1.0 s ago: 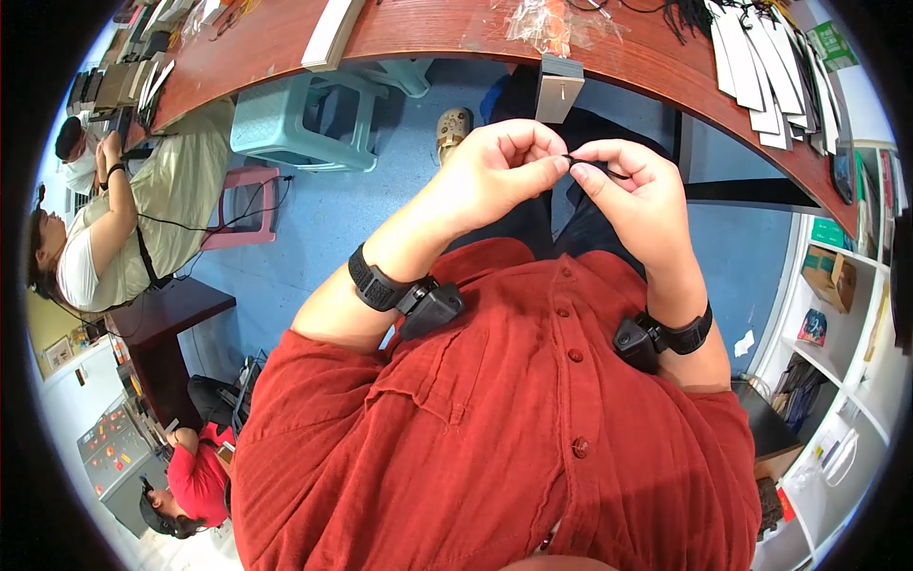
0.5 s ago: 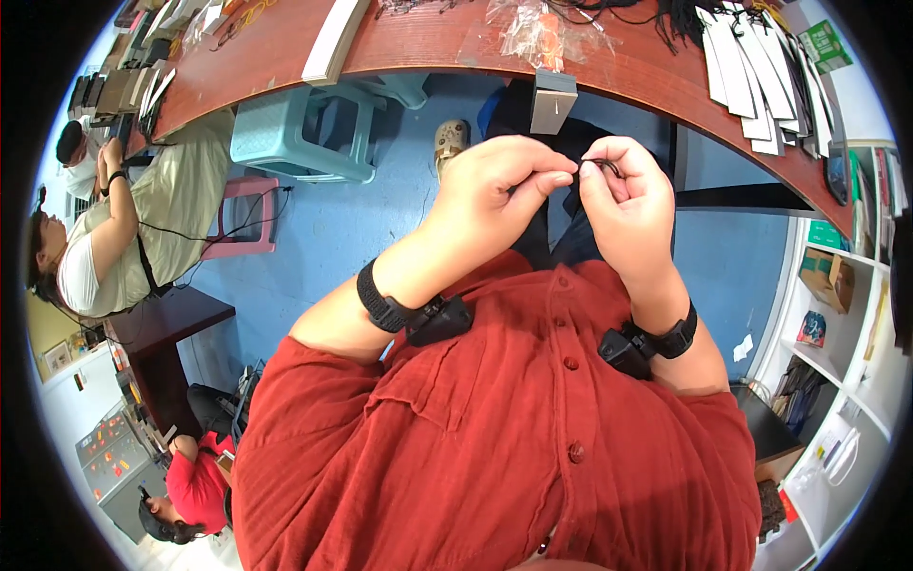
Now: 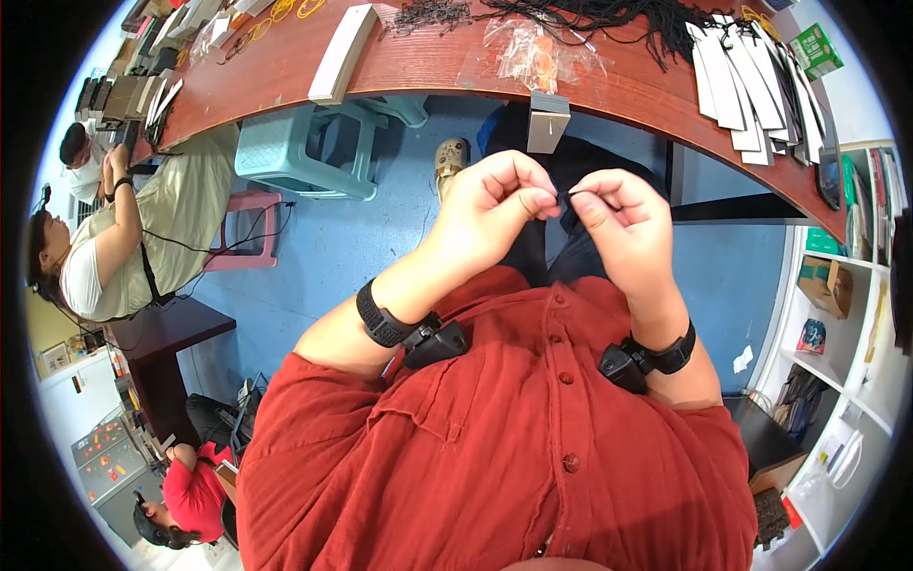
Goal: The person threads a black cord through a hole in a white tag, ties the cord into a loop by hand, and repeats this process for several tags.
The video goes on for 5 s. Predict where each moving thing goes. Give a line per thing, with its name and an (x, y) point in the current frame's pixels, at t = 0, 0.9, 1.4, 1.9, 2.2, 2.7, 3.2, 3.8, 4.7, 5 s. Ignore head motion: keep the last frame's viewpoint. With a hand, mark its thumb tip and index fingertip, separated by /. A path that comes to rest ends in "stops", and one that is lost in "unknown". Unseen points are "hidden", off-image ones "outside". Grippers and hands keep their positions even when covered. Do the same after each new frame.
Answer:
black cord: (565, 194) (554, 202) (554, 183) (550, 184) (562, 158) (551, 158) (557, 162) (567, 212) (566, 187) (591, 197)
white and black paper tag: (545, 131) (545, 131) (545, 131) (545, 131) (545, 131) (548, 138) (549, 143) (565, 177) (551, 168) (591, 194)
left hand: (550, 194)/(548, 191) (546, 209)/(554, 185) (526, 206)/(528, 204) (533, 210)/(531, 207) (521, 161)/(523, 124) (525, 172)/(535, 129) (538, 157)/(535, 143) (546, 148)/(543, 155) (535, 158)/(529, 168) (569, 176)/(569, 187)
right hand: (578, 197)/(575, 191) (560, 211)/(556, 204) (590, 168)/(571, 165) (556, 156)/(548, 149) (567, 159)/(567, 140) (555, 176)/(568, 128) (567, 174)/(570, 163) (570, 188)/(577, 205) (579, 217)/(580, 221) (590, 216)/(589, 221)

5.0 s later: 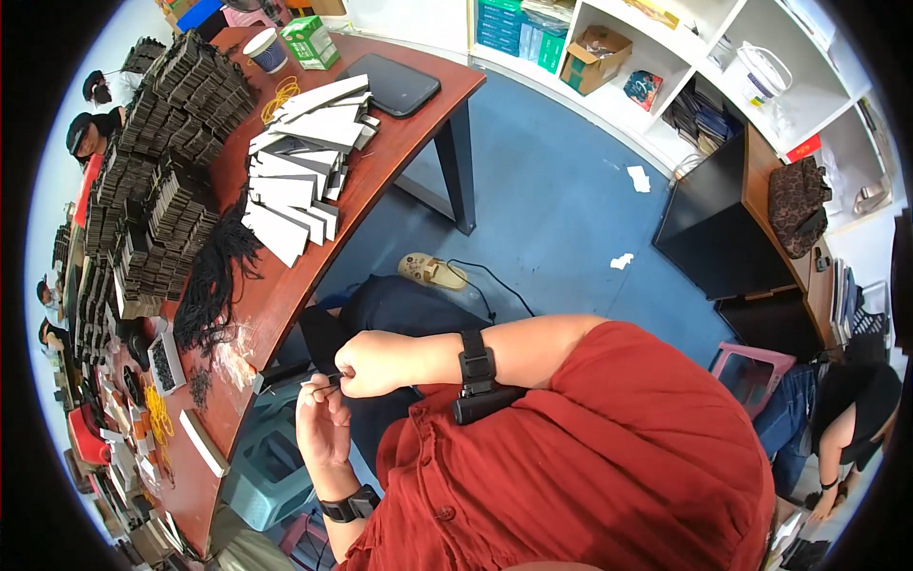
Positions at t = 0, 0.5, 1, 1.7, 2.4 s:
black cord: (332, 377) (357, 365) hidden hidden hidden
white and black paper tag: (320, 387) (356, 377) (335, 390) (277, 185) hidden
white paper tag: hidden hidden hidden (196, 433) (309, 387)
left hand: (306, 393)/(317, 392) (358, 386)/(355, 365) (318, 386)/(320, 390) (208, 438)/(194, 439) (308, 393)/(316, 388)
right hand: (347, 382)/(357, 378) (360, 371)/(353, 357) (339, 374)/(360, 395) (281, 210)/(272, 172) (308, 384)/(320, 378)

